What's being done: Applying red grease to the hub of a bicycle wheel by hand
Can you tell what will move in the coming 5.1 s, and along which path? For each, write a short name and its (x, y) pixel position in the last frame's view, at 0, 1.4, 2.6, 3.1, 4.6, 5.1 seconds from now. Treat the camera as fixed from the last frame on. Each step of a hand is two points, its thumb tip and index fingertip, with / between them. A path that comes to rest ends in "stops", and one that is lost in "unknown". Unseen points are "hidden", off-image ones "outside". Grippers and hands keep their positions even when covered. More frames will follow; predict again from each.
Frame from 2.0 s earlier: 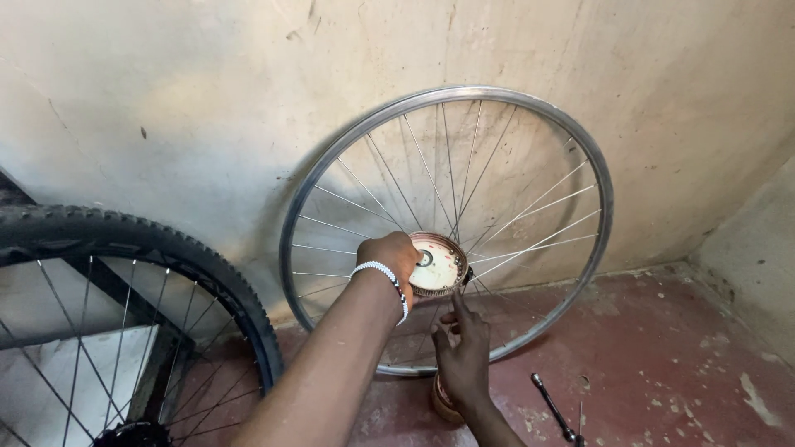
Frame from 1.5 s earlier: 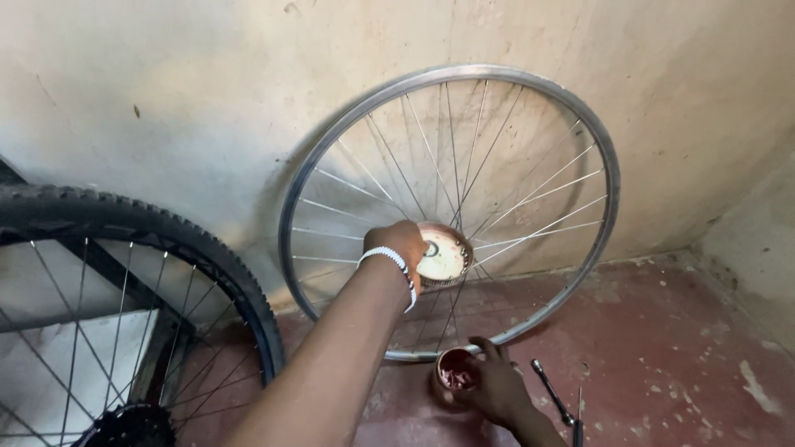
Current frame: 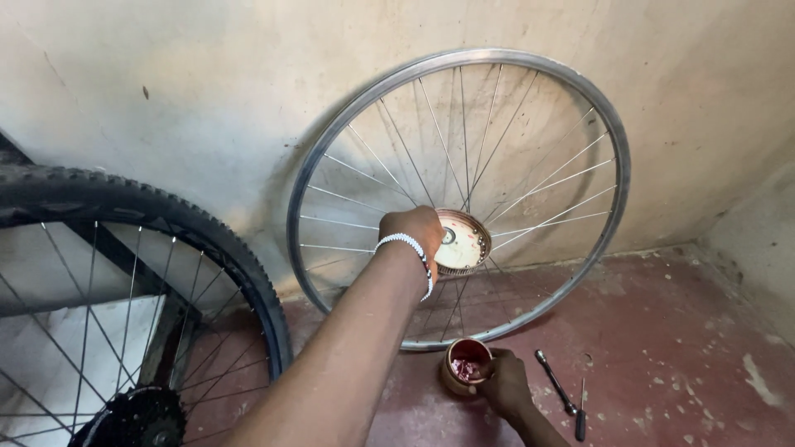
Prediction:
round jar lid holding bearings and rings: (457, 242) (441, 231) (448, 231) (451, 230) (447, 234) (455, 258)
left hand: (433, 234)/(433, 236) (425, 216)/(417, 221) (428, 216)/(424, 219) (432, 218)/(424, 225) (423, 235)/(417, 234) (425, 260)/(416, 258)
right hand: (479, 392)/(481, 359) (434, 303)/(480, 254) (449, 324)/(459, 277) (456, 290)/(473, 258) (476, 292)/(487, 272) (515, 274)/(510, 255)

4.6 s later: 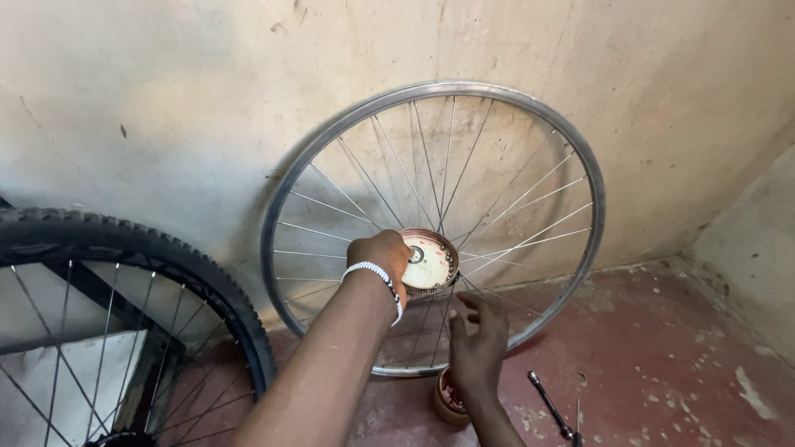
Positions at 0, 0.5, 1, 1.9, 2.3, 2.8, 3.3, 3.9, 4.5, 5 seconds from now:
round jar lid holding bearings and rings: (424, 261) (434, 283) (439, 280) (438, 281) (437, 281) (446, 289) (453, 294) (458, 305) (444, 292) (414, 251)
left hand: (399, 262)/(395, 261) (405, 286)/(396, 283) (408, 286)/(402, 288) (412, 283)/(411, 290) (414, 280)/(415, 289) (420, 302)/(416, 286) (424, 308)/(426, 292) (433, 315)/(432, 303) (421, 274)/(425, 276) (401, 250)/(387, 256)
right hand: (453, 317)/(463, 297) (487, 300)/(482, 280) (455, 411)/(448, 391) (450, 413)/(453, 399) (450, 420)/(459, 396) (498, 293)/(491, 275) (523, 315)/(502, 308) (515, 307)/(498, 313) (496, 290)/(497, 272) (469, 307)/(459, 293)

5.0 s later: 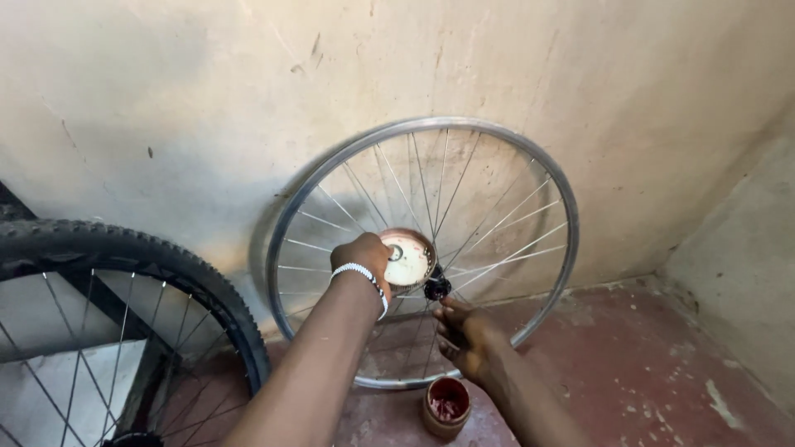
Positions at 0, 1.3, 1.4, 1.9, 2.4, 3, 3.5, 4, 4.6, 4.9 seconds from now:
silver bicycle wheel without tire: (429, 263) (429, 263) (429, 263) (429, 263) (429, 263) (429, 263) (429, 263) (429, 263) (431, 271) (447, 256)
round jar lid holding bearings and rings: (404, 258) (408, 256) (406, 258) (407, 257) (415, 271) (473, 355) outside outside stops
left hand: (392, 259)/(379, 265) (387, 247)/(386, 251) (391, 250)/(384, 256) (395, 251)/(387, 253) (393, 306)/(397, 265) (451, 333)/(457, 341) outside (383, 382)/(382, 401) (260, 287)/(265, 288) (229, 281)/(246, 269)
right hand: (453, 311)/(443, 299) (420, 284)/(415, 280) (431, 274)/(425, 274) (436, 304)/(431, 299) (453, 293)/(444, 285) (506, 360)/(509, 350) outside (545, 416)/(540, 423) (628, 214)/(602, 231) (687, 212)/(673, 224)

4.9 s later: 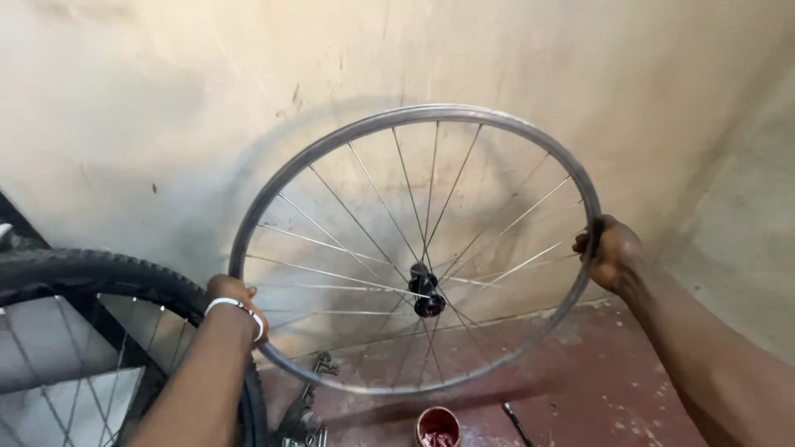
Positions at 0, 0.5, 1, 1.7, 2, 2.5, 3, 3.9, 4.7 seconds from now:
silver bicycle wheel without tire: (420, 268) (441, 340) (477, 370) (486, 347) (477, 312) (450, 247) (426, 242) (408, 293) (405, 298)
left hand: (225, 291)/(240, 282) (179, 373)/(201, 357) (208, 428)/(227, 407) (253, 412)/(276, 372) (265, 377)/(282, 341) (257, 288)/(268, 274) (259, 286)/(269, 275) (282, 294)/(268, 297) (410, 413)/(415, 428)
right hand: (602, 215)/(591, 225) (684, 292)/(660, 306) (709, 302)/(694, 330) (708, 281)/(674, 326) (688, 272)/(655, 304) (646, 246)/(610, 259) (594, 241)/(569, 248) (528, 242)/(534, 257) (466, 406)/(465, 412)

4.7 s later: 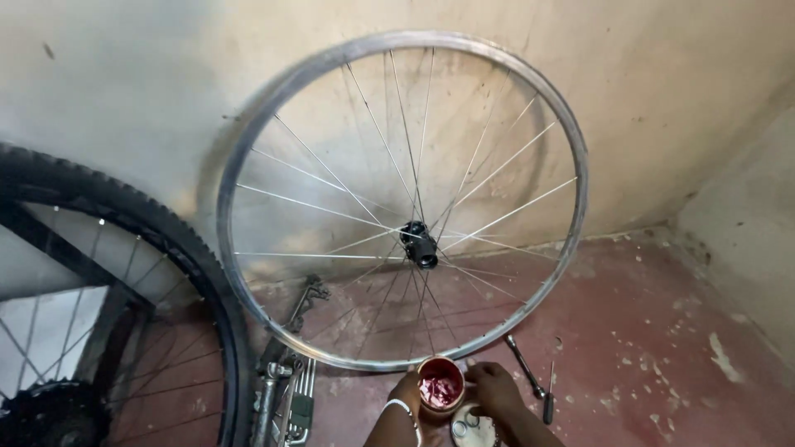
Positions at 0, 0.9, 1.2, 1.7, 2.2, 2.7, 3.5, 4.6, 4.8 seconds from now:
round jar lid holding bearings and rings: (473, 428) (473, 428) (473, 428) (472, 442) (444, 417) (425, 431) stops
jar of red grease: (439, 386) (402, 426) (401, 435) (389, 440) (376, 407) (368, 419) (346, 407) (335, 276) (356, 281)
left hand: (405, 372)/(410, 385) (371, 390)/(392, 386) (366, 402)/(393, 395) (350, 406)/(375, 404) (341, 383)/(365, 383) (337, 391)/(362, 387) (300, 368)/(318, 368) (305, 205)/(334, 237) (335, 209)/(351, 237)
right hand: (475, 368)/(472, 371) outside outside outside (459, 419)/(461, 399) outside/(393, 443) (385, 444)/(376, 420) (357, 416)/(345, 361) (366, 384)/(356, 326)

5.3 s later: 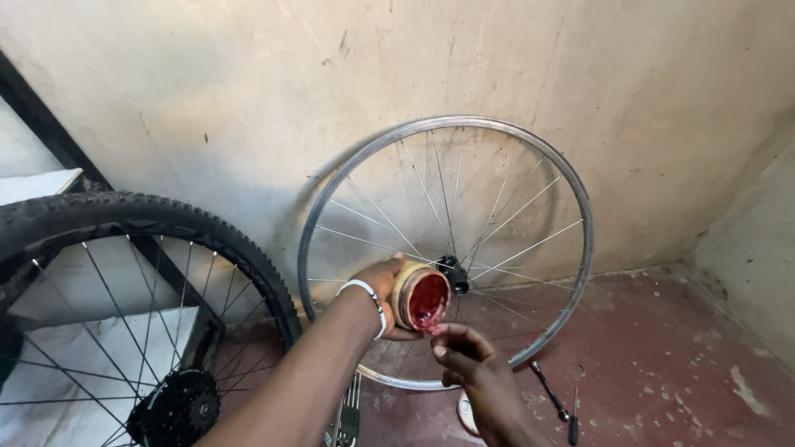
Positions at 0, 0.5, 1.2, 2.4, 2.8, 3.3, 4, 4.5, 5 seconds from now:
jar of red grease: (417, 294) (400, 257) (405, 245) (407, 251) (410, 255) (405, 253) (405, 249) (421, 378) hidden
left hand: (397, 247)/(416, 272) (374, 222)/(396, 239) (381, 207)/(398, 223) (391, 213)/(393, 226) (397, 218)/(392, 241) (391, 215)/(386, 241) (392, 216)/(398, 231) (385, 331)/(396, 347) (397, 355)/(400, 377)
right hand: (441, 350)/(435, 332) (456, 326)/(467, 291) (437, 318)/(457, 293) (439, 304)/(424, 277) (426, 299)/(411, 291) (468, 309)/(451, 298) (481, 313)/(496, 312) (487, 291)/(483, 284) (486, 295)/(481, 291)

